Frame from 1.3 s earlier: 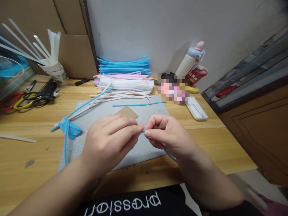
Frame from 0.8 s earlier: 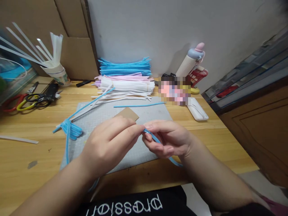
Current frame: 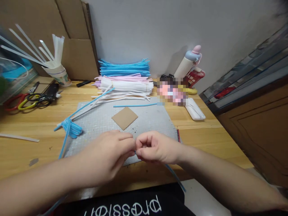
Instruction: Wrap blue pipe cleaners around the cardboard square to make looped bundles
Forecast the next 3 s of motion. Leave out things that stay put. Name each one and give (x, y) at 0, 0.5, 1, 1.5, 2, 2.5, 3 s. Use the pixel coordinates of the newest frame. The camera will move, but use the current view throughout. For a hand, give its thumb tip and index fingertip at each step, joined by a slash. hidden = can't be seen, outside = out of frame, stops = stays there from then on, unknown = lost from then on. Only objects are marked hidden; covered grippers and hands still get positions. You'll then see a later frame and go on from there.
long joined blue pipe cleaner with loops: (135, 151) (132, 156) (138, 158) (147, 159) (143, 154) (143, 162) (141, 159)
small dark red stick: (178, 136) (178, 136) (178, 136) (178, 136) (178, 136) (189, 113) (151, 84)
left hand: (130, 150)/(129, 159) (132, 161)/(129, 160) (130, 160)/(130, 171) (150, 163)/(140, 170) (142, 156)/(135, 166) (142, 164)/(137, 171) (141, 162)/(134, 168)
right hand: (136, 155)/(143, 156) (138, 159)/(144, 161) (141, 164)/(144, 163) (150, 159)/(152, 165) unknown

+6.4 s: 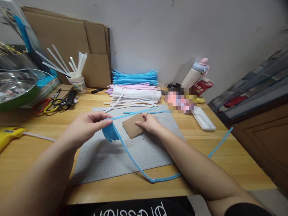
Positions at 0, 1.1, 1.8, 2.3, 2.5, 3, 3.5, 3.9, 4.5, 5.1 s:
brown cardboard square: (134, 126) (138, 133) (130, 134) (130, 133) (130, 133) (125, 125) (124, 124) (122, 123) (121, 124) (124, 124)
long joined blue pipe cleaner with loops: (113, 129) (124, 125) (130, 129) (130, 129) (130, 129) (125, 124) (121, 124) stops
left hand: (115, 121)/(114, 121) (121, 118)/(120, 112) (125, 121)/(127, 122) (127, 123)/(128, 122) (128, 125)/(127, 123) (119, 118)/(118, 115) (116, 117)/(116, 114) (114, 115)/(114, 113) (114, 116)/(113, 113) (115, 118)/(121, 117)
right hand: (135, 124)/(138, 120) (142, 127)/(137, 123) (136, 129)/(133, 126) (136, 128)/(134, 125) (135, 129)/(132, 126) (132, 136)/(135, 137) (126, 137)/(127, 142) (124, 135)/(123, 138) (124, 134)/(126, 140) (127, 134)/(128, 142)

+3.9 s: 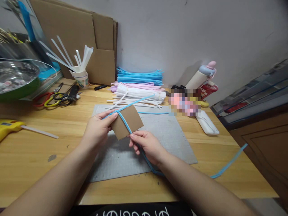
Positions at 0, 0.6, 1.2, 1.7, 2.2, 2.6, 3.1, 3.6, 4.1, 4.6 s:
brown cardboard square: (127, 122) (127, 123) (130, 123) (128, 126) (137, 145) (136, 149) (136, 155) (135, 155) (133, 151) (134, 150)
long joined blue pipe cleaner with loops: (125, 122) (124, 122) (126, 123) (124, 126) (132, 139) (134, 141) (134, 145) (139, 140) (134, 142) (132, 143)
left hand: (120, 114)/(119, 111) (119, 114)/(118, 111) (120, 116)/(126, 116) (122, 116)/(124, 116) (135, 130)/(140, 133) (139, 136)/(140, 136) (140, 140)/(139, 143) (140, 144)/(139, 146) (139, 139)/(132, 144) (138, 137)/(136, 140)
right hand: (129, 135)/(127, 138) (129, 133)/(130, 141) (132, 133)/(132, 142) (128, 137)/(127, 146) unknown

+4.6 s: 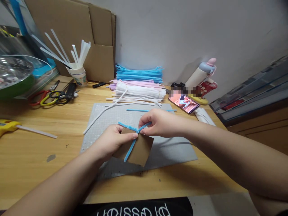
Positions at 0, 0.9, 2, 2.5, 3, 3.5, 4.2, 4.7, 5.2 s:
brown cardboard square: (136, 148) (125, 131) (133, 136) (136, 147) (132, 142) (125, 129) (121, 123) (122, 125) (137, 152)
long joined blue pipe cleaner with loops: (134, 141) (126, 129) (127, 134) (132, 144) (129, 141) (123, 128) (117, 125) (119, 126) (130, 150)
left hand: (140, 135)/(137, 138) (130, 120)/(127, 123) (131, 123)/(133, 124) (139, 135)/(137, 136) (137, 131)/(134, 133) (124, 116)/(124, 118) (118, 112)/(115, 110) (119, 113)/(121, 111) (139, 139)/(137, 141)
right hand: (144, 132)/(140, 133) (131, 134)/(126, 122) (129, 147)/(130, 150) (142, 130)/(147, 133) (140, 130)/(143, 135) (133, 137)/(126, 125) (126, 142)/(124, 146) (127, 142)/(126, 146) (137, 143)/(140, 146)

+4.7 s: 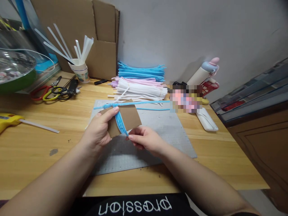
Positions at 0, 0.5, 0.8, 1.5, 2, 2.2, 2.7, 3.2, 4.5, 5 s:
brown cardboard square: (124, 121) (139, 148) (136, 144) (127, 133) (125, 125) (124, 122) (126, 121) (137, 144) (126, 126) (127, 124)
long joined blue pipe cleaner with loops: (121, 122) (132, 145) (131, 143) (129, 132) (125, 127) (123, 124) (123, 124) (132, 143) (125, 127) (126, 125)
left hand: (122, 109)/(123, 107) (141, 135)/(139, 137) (140, 134)/(138, 130) (135, 122)/(130, 120) (130, 116)/(127, 114) (126, 112)/(122, 110) (126, 112)/(128, 110) (140, 136)/(135, 130) (129, 115)/(125, 115) (128, 115)/(127, 116)
right hand: (128, 138)/(127, 141) (139, 139)/(142, 142) (142, 129)/(146, 130) (139, 126)/(137, 128) (133, 132)/(128, 125) (134, 134)/(129, 133) (130, 139)/(131, 141) (144, 131)/(147, 132) (132, 130)/(136, 136) (132, 130)/(135, 135)

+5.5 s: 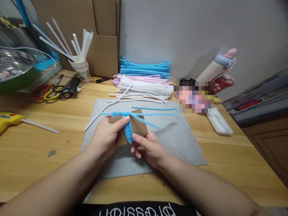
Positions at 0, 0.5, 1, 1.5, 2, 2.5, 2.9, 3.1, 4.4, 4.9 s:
brown cardboard square: (130, 128) (133, 126) (132, 127) (130, 126) (129, 126) (140, 116) (153, 148) (152, 147) (150, 149) (150, 149)
long joined blue pipe cleaner with loops: (128, 128) (131, 126) (131, 126) (128, 127) (128, 125) (138, 116) (147, 149) stops
single straight blue pipe cleaner: (155, 109) (155, 109) (155, 109) (155, 109) (155, 109) (155, 109) (155, 109) (155, 109) (155, 108) (169, 124)
left hand: (133, 118)/(130, 119) (135, 127)/(131, 123) unknown
right hand: (130, 136)/(131, 133) (131, 134)/(133, 136) (132, 135)/(132, 135) (132, 137)/(133, 130) (137, 128)/(137, 121) (144, 124)/(140, 119) (158, 146)/(152, 143) (156, 146)/(150, 142) (151, 112)/(150, 109) (152, 119)/(148, 118)

